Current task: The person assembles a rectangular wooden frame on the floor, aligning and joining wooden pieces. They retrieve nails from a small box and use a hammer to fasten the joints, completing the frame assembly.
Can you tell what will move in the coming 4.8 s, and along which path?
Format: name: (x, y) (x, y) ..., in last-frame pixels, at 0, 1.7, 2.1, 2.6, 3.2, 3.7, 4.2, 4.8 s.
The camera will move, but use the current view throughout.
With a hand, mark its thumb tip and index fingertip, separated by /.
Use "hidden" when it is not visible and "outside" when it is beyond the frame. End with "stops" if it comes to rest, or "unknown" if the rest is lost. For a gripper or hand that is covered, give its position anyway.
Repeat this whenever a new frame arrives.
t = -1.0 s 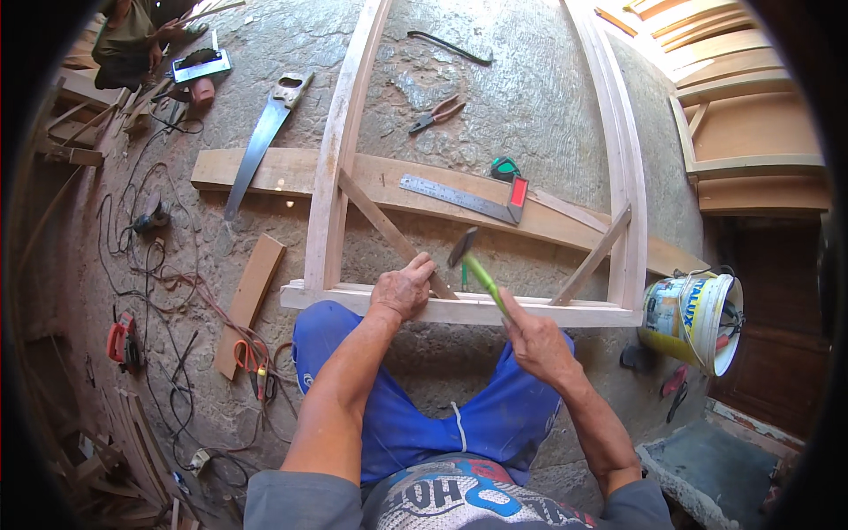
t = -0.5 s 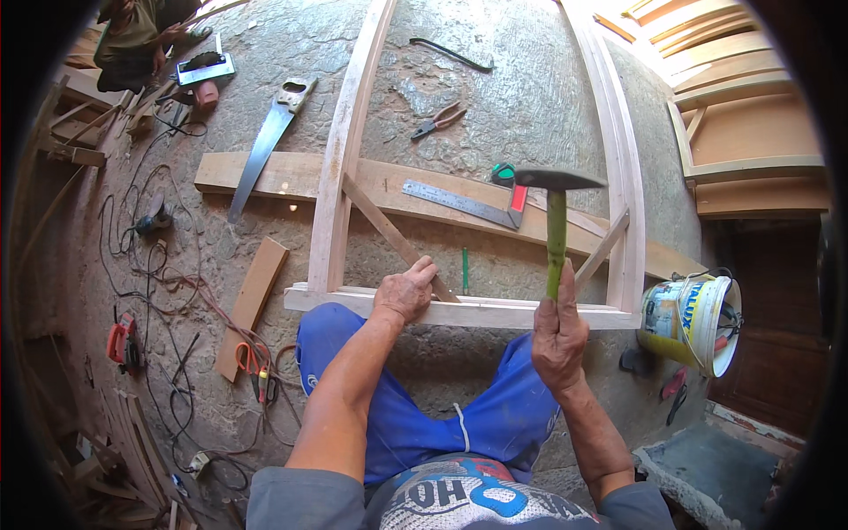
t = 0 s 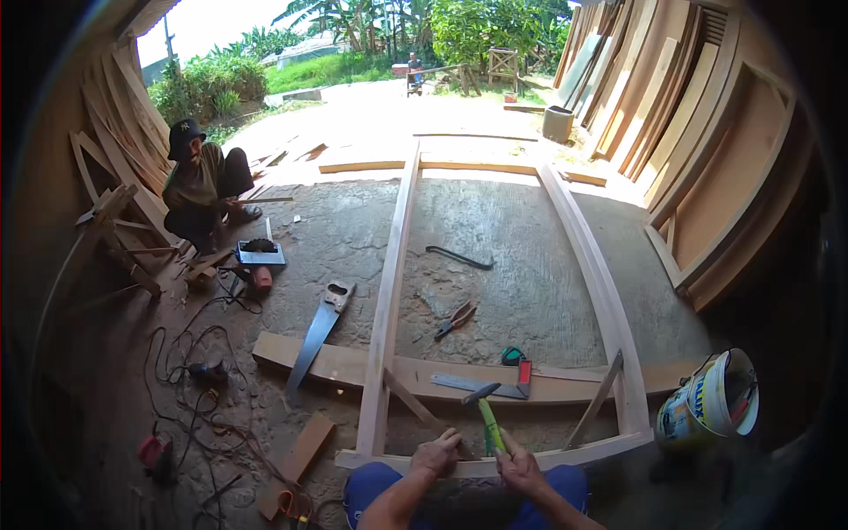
hammer with green handle: (489, 417) hidden (567, 423) (501, 443) (495, 420) (499, 434) (492, 427) (493, 446)

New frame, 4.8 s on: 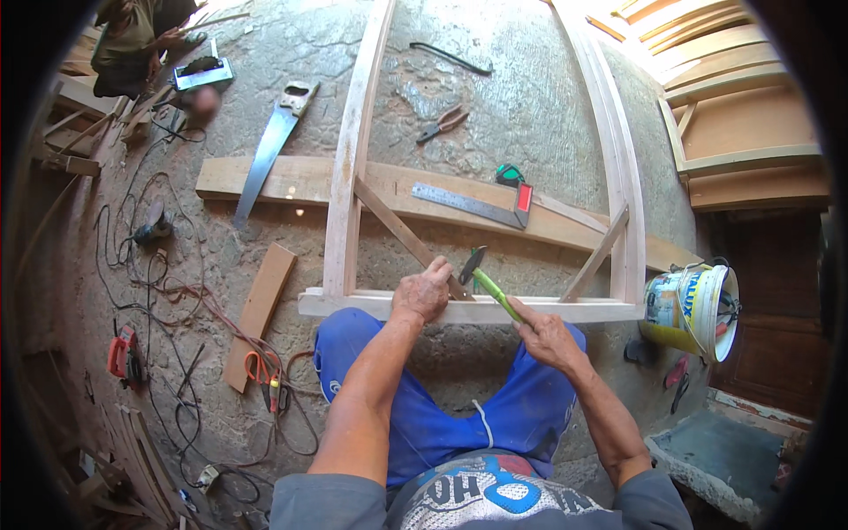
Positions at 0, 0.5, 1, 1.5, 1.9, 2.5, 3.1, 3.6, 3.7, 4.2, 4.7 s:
hammer with green handle: (489, 285) (467, 229) (472, 229) (474, 224) (477, 225) (479, 229) (473, 230) (397, 195) (390, 188) (385, 181) (392, 185)
left hand: (443, 282)/(446, 273) (454, 256)/(448, 236) (446, 257)/(447, 259) (440, 259)/(437, 261) (428, 231)/(430, 231) (353, 177)/(351, 172) (355, 183)/(355, 177) (356, 184)/(357, 180) stops
right hand: (515, 324)/(510, 290) (452, 277)/(452, 268) (453, 270)/(455, 268) (458, 268)/(459, 261) (462, 268)/(461, 258) (462, 276)/(465, 263) (461, 280)/(465, 262) (400, 242)/(413, 209) (394, 237)/(403, 204) stops

